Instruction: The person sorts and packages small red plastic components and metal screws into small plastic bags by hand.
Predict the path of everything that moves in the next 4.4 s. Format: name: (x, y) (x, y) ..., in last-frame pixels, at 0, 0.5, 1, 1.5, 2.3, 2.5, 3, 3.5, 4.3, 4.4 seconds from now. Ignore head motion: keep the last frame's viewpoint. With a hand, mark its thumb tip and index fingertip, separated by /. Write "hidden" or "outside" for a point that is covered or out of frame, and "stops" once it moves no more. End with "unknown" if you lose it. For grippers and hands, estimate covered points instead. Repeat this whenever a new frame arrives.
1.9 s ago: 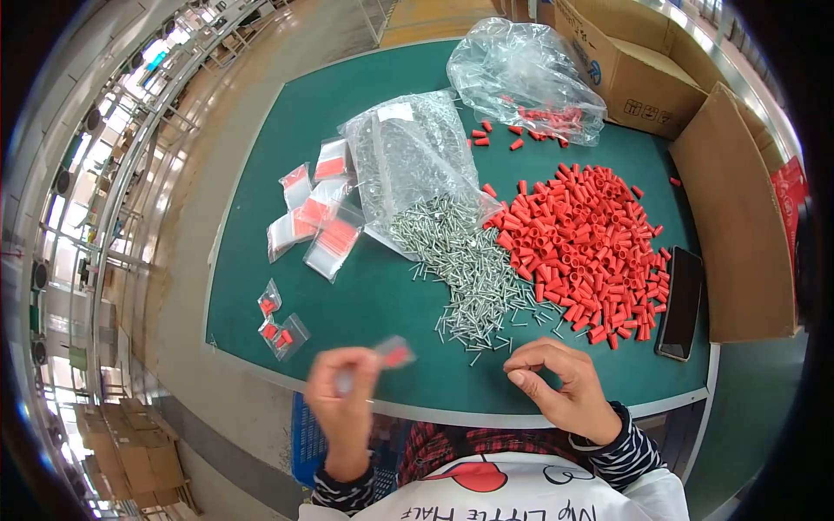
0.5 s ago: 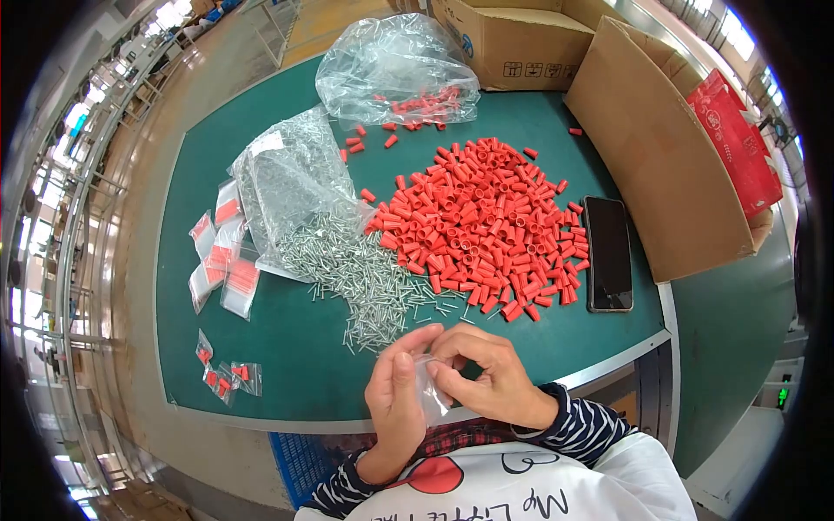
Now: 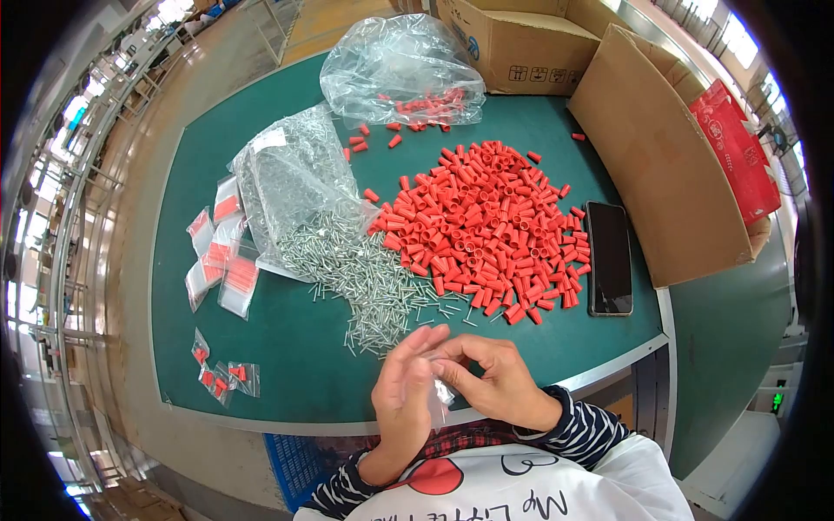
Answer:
small clear zip bag: (439, 395) (426, 377) (433, 375) (463, 375) (445, 355) (439, 353) (425, 361) (446, 360) (455, 381) (455, 381)
bunch of empty clear zip bags: (434, 404) (416, 390) (417, 391) (396, 384) (407, 389) (404, 392) (404, 404) (406, 406) (433, 408) (434, 409)
left hand: (412, 358)/(427, 333) (402, 355)/(409, 334) (396, 350)/(404, 331) (436, 368)/(441, 351) (444, 372)/(444, 369) (442, 375)/(443, 372) (438, 375)/(432, 374) (441, 382)/(434, 383) (466, 401)/(459, 355) (465, 399)/(459, 356)
right hand: (436, 367)/(435, 359) (435, 358)/(438, 351) (444, 353)/(446, 350) (473, 367)/(486, 364) (460, 384)/(458, 363) (458, 383)/(454, 363) (453, 387)/(451, 374) (465, 373)/(471, 365) (484, 399)/(460, 380) (485, 400)/(458, 380)

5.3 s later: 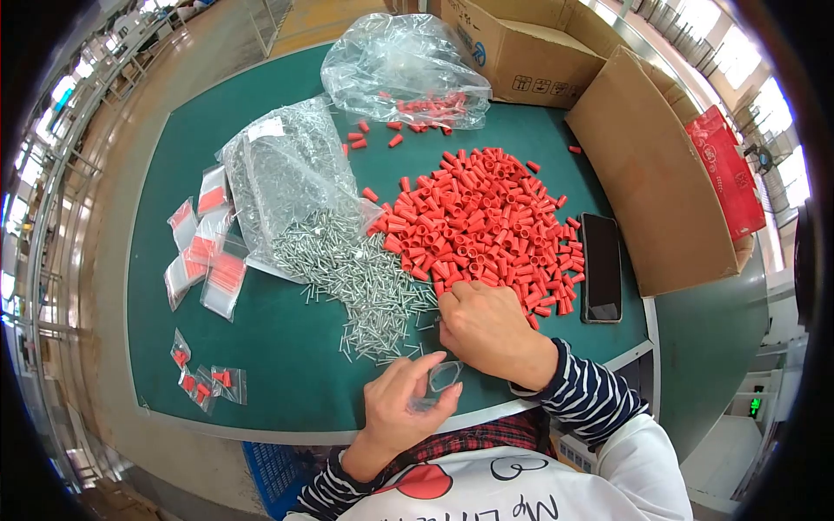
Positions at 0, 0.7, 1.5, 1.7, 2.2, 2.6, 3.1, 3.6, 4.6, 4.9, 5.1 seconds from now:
small clear zip bag: (443, 376) (441, 376) (462, 363) (460, 360) (452, 357) (455, 361) (458, 359) (467, 353) (469, 347) (464, 364) (465, 365)
bunch of empty clear zip bags: (418, 404) (423, 398) (439, 389) (436, 387) (431, 384) (435, 387) (438, 386) (434, 383) (410, 377) (413, 395) (410, 398)
left hand: (451, 386)/(441, 354) (455, 379)/(444, 349) (468, 374)/(460, 344) (467, 372)/(457, 342) (462, 369)/(449, 337) (464, 372)/(451, 340) (465, 371)/(451, 338) (462, 369)/(448, 337) (451, 362)/(452, 348) (458, 378)/(453, 366) (455, 376)/(448, 369)
right hand: (447, 321)/(454, 313) (460, 383)/(458, 365) (494, 321)/(489, 307) (491, 319)/(488, 304) (497, 333)/(491, 318) (485, 330)/(480, 317) (491, 327)/(479, 313) (491, 362)/(478, 331) (487, 362)/(491, 339) (487, 368)/(488, 356) (486, 367)/(486, 359)

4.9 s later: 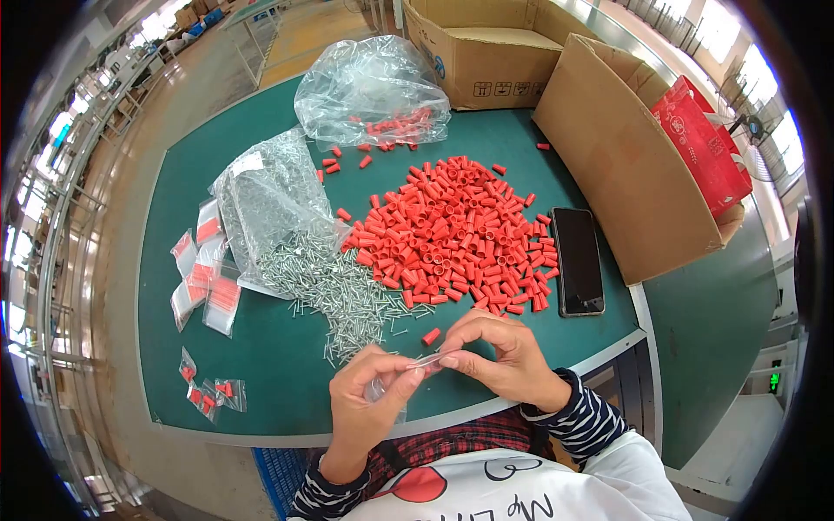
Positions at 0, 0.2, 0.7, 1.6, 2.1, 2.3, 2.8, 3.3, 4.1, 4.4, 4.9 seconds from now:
small clear zip bag: (427, 362) (428, 363) (434, 375) (196, 356) stops
small clear zip bag: hidden hidden hidden (382, 399) (411, 364) (407, 357) (415, 337) (424, 350) (406, 341) (409, 346) (411, 365)
bunch of empty clear zip bags: (378, 391) (374, 393) (375, 397) (376, 403) (398, 397) (399, 395) (379, 411) (379, 406) (384, 408) stops
left hand: (420, 375)/(414, 364) (417, 373)/(408, 366) (417, 386)/(409, 374) (346, 371)/(366, 349) (368, 355)/(388, 341) (377, 352)/(384, 333) (366, 358)/(387, 353) (406, 363)/(411, 353) (410, 372)/(409, 363) (413, 371)/(408, 367) (427, 379)/(417, 384)
right hand: (445, 364)/(446, 353) (443, 363)/(443, 356) (429, 381)/(430, 373) (387, 410)/(386, 391) (428, 360)/(424, 362) (430, 364)/(424, 359) (445, 353)/(437, 345) (443, 357)/(442, 343) (423, 374)/(422, 357) (423, 385)/(421, 363) (440, 382)/(441, 372)

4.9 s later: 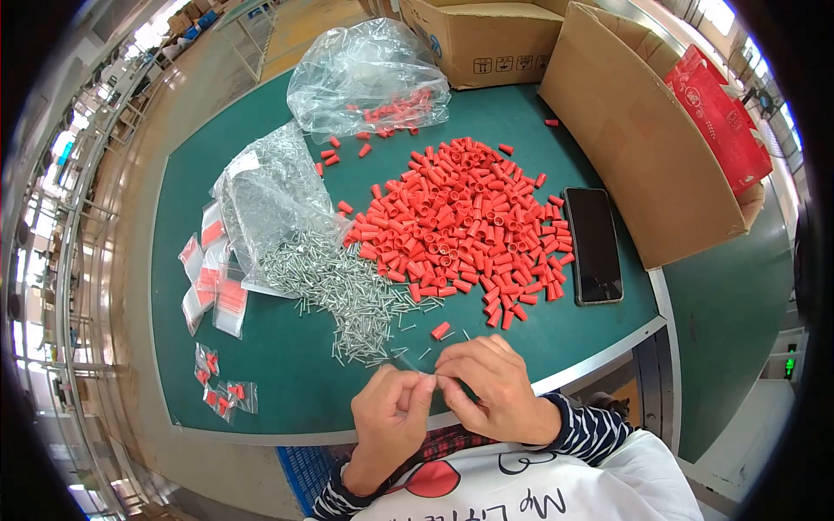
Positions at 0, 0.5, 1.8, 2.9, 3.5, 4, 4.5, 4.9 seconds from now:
small clear zip bag: (417, 365) (431, 378) (434, 376) (421, 364) (421, 366) (422, 361) (416, 368) (411, 368)
bunch of empty clear zip bags: (394, 414) (396, 417) (394, 404) (393, 388) (394, 390) (394, 388) (395, 388) (384, 385)
pair of red plastic caps: hidden hidden hidden hidden hidden (412, 339) (414, 367) hidden
left hand: (434, 379)/(423, 384) (424, 389)/(415, 399) (439, 390)/(422, 359) (431, 375)/(408, 346) (435, 378)/(410, 349) (434, 373)/(406, 342) (433, 375)/(403, 345) (431, 372)/(397, 358)
right hand: (447, 382)/(448, 372) (451, 400)/(438, 383) (436, 316)/(431, 305) (443, 345)/(430, 333) (433, 306)/(419, 292) (419, 353)/(403, 330) (410, 381)/(392, 349) (432, 377)/(416, 352)

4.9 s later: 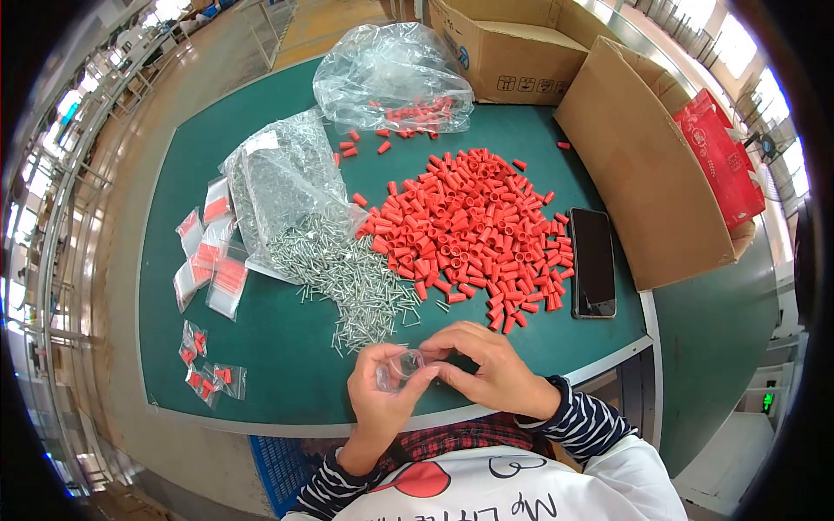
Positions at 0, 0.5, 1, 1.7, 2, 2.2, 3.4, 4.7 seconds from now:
small clear zip bag: (412, 365) (419, 363) (426, 367) (202, 373) (202, 384) stops
small clear zip bag: hidden hidden hidden hidden hidden hidden (435, 363) (420, 345)
bunch of empty clear zip bags: (388, 378) (375, 388) (375, 395) (206, 408) (301, 400) (379, 393) (386, 400) (382, 385)
left hand: (436, 367)/(403, 352) (417, 373)/(406, 365) (419, 374)/(411, 368) (203, 375)/(193, 363) (251, 362)/(273, 338) (333, 357)/(367, 337) (381, 357)/(378, 353) (426, 371)/(424, 369)
right hand: (438, 373)/(425, 347) (439, 368)/(436, 357) (446, 367)/(446, 360) (413, 381)/(411, 369) (399, 394)/(394, 379) (400, 403)/(399, 382) (452, 356)/(448, 351) (442, 380)/(439, 363)

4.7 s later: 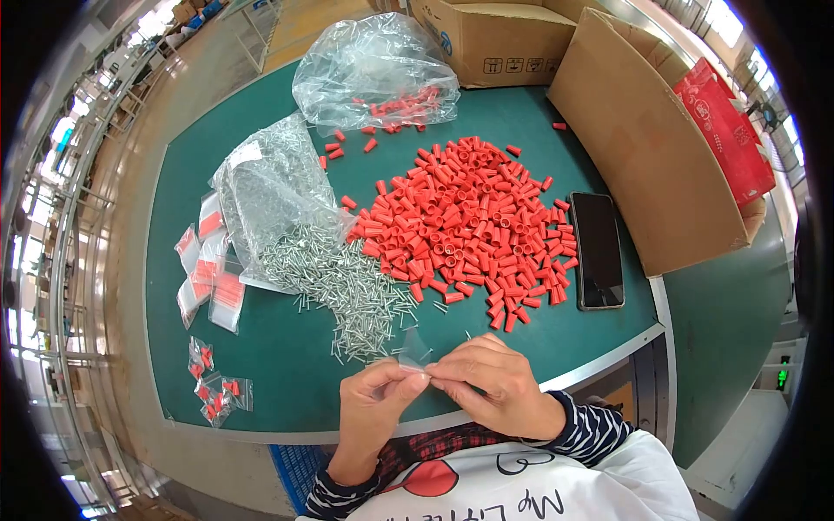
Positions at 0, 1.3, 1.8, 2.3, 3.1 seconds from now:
small clear zip bag: (414, 352) (432, 367) (422, 375) (426, 382) (391, 381)
bunch of empty clear zip bags: (379, 393) (394, 414) (396, 413) (407, 410) (365, 400)
left hand: (423, 378)/(422, 375) (426, 391)/(420, 394) (417, 396)/(408, 402) (440, 402)/(423, 355) (414, 389)/(383, 366)
right hand: (439, 387)/(433, 371) (454, 372)/(462, 366) (450, 398)/(434, 379) (454, 406)/(424, 379) (419, 368)/(393, 356)

